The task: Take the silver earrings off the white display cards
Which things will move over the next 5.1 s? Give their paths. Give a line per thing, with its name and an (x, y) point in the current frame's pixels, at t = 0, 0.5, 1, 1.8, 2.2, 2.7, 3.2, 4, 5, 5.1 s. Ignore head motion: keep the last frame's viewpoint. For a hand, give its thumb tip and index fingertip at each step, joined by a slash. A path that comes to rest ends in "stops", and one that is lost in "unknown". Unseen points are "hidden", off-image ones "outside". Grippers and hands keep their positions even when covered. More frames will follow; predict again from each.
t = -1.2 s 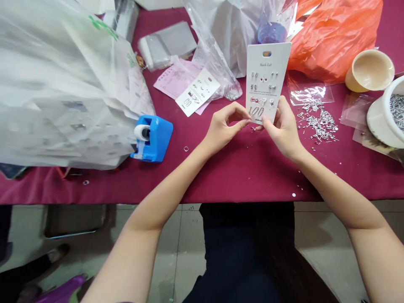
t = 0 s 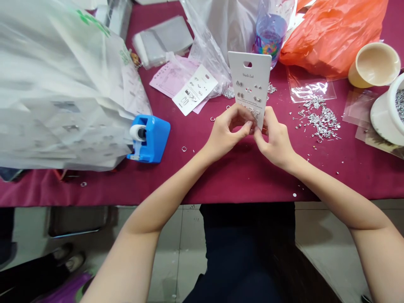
white earring display card: (250, 88) (245, 90) (248, 94) (252, 94) (247, 97) (244, 99) (248, 96) (246, 96) (384, 8) (378, 23)
left hand: (258, 122)/(251, 122) (258, 122)/(248, 123) (247, 119)/(249, 124) (254, 126)/(236, 91) (255, 126)/(239, 98) (255, 126)/(240, 107) (254, 123)/(242, 102) (254, 121)/(239, 101) (287, 111)/(285, 109) (287, 110)/(285, 108)
right hand: (251, 130)/(250, 121) (251, 130)/(244, 119) (250, 127)/(247, 119) (252, 121)/(245, 109) (250, 124)/(242, 110) (252, 124)/(250, 118) (258, 119)/(259, 115) (254, 120)/(253, 118) (363, 54)/(341, 65) (353, 61)/(340, 65)

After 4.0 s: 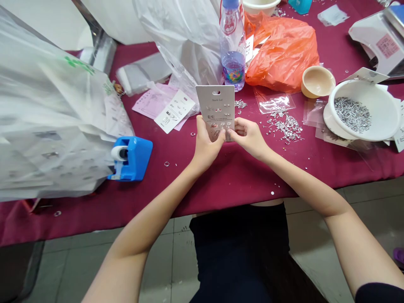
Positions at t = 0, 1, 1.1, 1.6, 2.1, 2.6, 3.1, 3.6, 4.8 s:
white earring display card: (217, 112) (291, 52) (291, 60) (293, 72) (260, 110) (249, 121) (248, 126) (245, 124) (337, 51)
left hand: (227, 132)/(213, 117) (258, 120)/(257, 119) (258, 120)/(257, 118) (259, 118)/(263, 116) (231, 131)/(233, 132) (230, 141)/(230, 138) (232, 141)/(231, 142) (233, 141)/(230, 143) (272, 129)/(274, 129)
right hand: (225, 131)/(226, 129) (285, 79)/(281, 85) (281, 83)/(280, 85) (275, 95)/(279, 88) (241, 136)/(240, 130) (233, 134)/(234, 140) (227, 141)/(237, 139) (226, 146)/(236, 135) (301, 81)/(303, 73)

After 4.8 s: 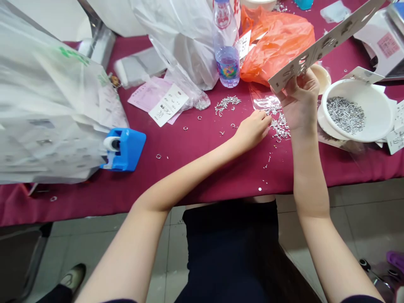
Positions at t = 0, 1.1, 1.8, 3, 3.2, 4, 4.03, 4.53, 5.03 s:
white earring display card: (322, 48) (235, 108) (234, 115) (224, 117) (223, 118) (223, 120) (224, 120) (228, 126) (232, 120)
left hand: (264, 127)/(266, 127) (217, 137)/(213, 135) (211, 140)/(206, 136) (216, 140)/(204, 136) (215, 139)/(204, 135) (217, 140)/(204, 135) (217, 141)/(205, 136) (217, 144)/(211, 141) (221, 141)/(216, 142)
right hand: (286, 78)/(291, 70) (217, 128)/(223, 132) (211, 134)/(226, 137) (211, 138)/(216, 138) (211, 135)/(215, 138) (211, 139)/(215, 139) (211, 140)/(215, 139) (210, 149)/(221, 140) (211, 144)/(227, 135)

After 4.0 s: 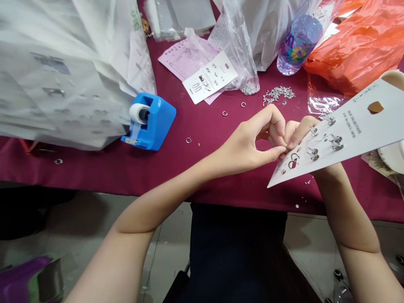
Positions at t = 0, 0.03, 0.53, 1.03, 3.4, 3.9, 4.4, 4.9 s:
white earring display card: (335, 133) (334, 133) (317, 137) (325, 130) hidden hidden hidden hidden
white earring display card: (210, 77) (210, 77) (210, 77) (210, 77) (207, 42) (311, 84) (338, 83) (321, 91)
left hand: (297, 152)/(278, 139) (296, 152)/(278, 140) (284, 152)/(280, 147) (292, 151)/(285, 150) (193, 64)/(186, 58) (286, 101)/(275, 102) (263, 103)/(265, 105) (260, 104)/(264, 106)
right hand: (301, 152)/(294, 149) (300, 153)/(293, 149) (282, 159)/(288, 147) (287, 154)/(296, 142) unknown

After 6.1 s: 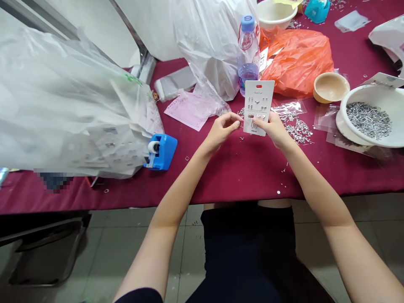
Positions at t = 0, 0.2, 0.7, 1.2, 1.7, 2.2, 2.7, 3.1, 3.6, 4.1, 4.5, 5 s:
white earring display card: (258, 108) (255, 108) (253, 110) (250, 111) (252, 110) (251, 111) (244, 113) (225, 104) (211, 97) (227, 113) (230, 113) (232, 118)
left hand: (243, 122)/(240, 122) (240, 123)/(238, 122) (241, 122)/(236, 123) (238, 122)/(235, 124) (239, 123)/(237, 126) (240, 121)/(238, 122) (242, 124)/(238, 127) (228, 116)/(227, 119) (230, 115)/(224, 116) (241, 124)/(232, 129) (241, 131)/(236, 130) (238, 131)/(236, 135)
right hand: (249, 118)/(248, 114) (246, 120)/(246, 116) (242, 121)/(242, 119) (239, 122)/(239, 121) (239, 121)/(241, 122) (239, 123)/(241, 122) (240, 129)/(236, 120) (262, 109)/(264, 97) (286, 136)/(286, 138) (238, 126)/(244, 126) (231, 130)/(240, 129) (236, 134)/(242, 133)

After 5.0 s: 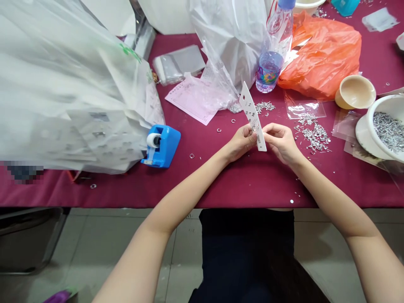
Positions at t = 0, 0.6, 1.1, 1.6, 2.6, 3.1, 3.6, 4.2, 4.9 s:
white earring display card: (253, 116) (250, 120) (253, 117) (245, 107) (235, 107) (239, 111) (241, 109) (241, 104) (247, 109)
left hand: (262, 134)/(253, 135) (263, 139)/(251, 136) (263, 137)/(254, 134) (262, 123)/(252, 125) (259, 124)/(244, 123) (258, 120)/(243, 120) (258, 120)/(245, 121) (259, 118)/(246, 121) (264, 128)/(250, 130)
right hand: (258, 136)/(261, 135) (258, 137)/(261, 136) (257, 137)/(260, 135) (270, 122)/(273, 123) (284, 109)/(286, 112) (309, 130)/(306, 132) (308, 134)/(301, 137) (311, 139)/(307, 143) (259, 133)/(264, 135)

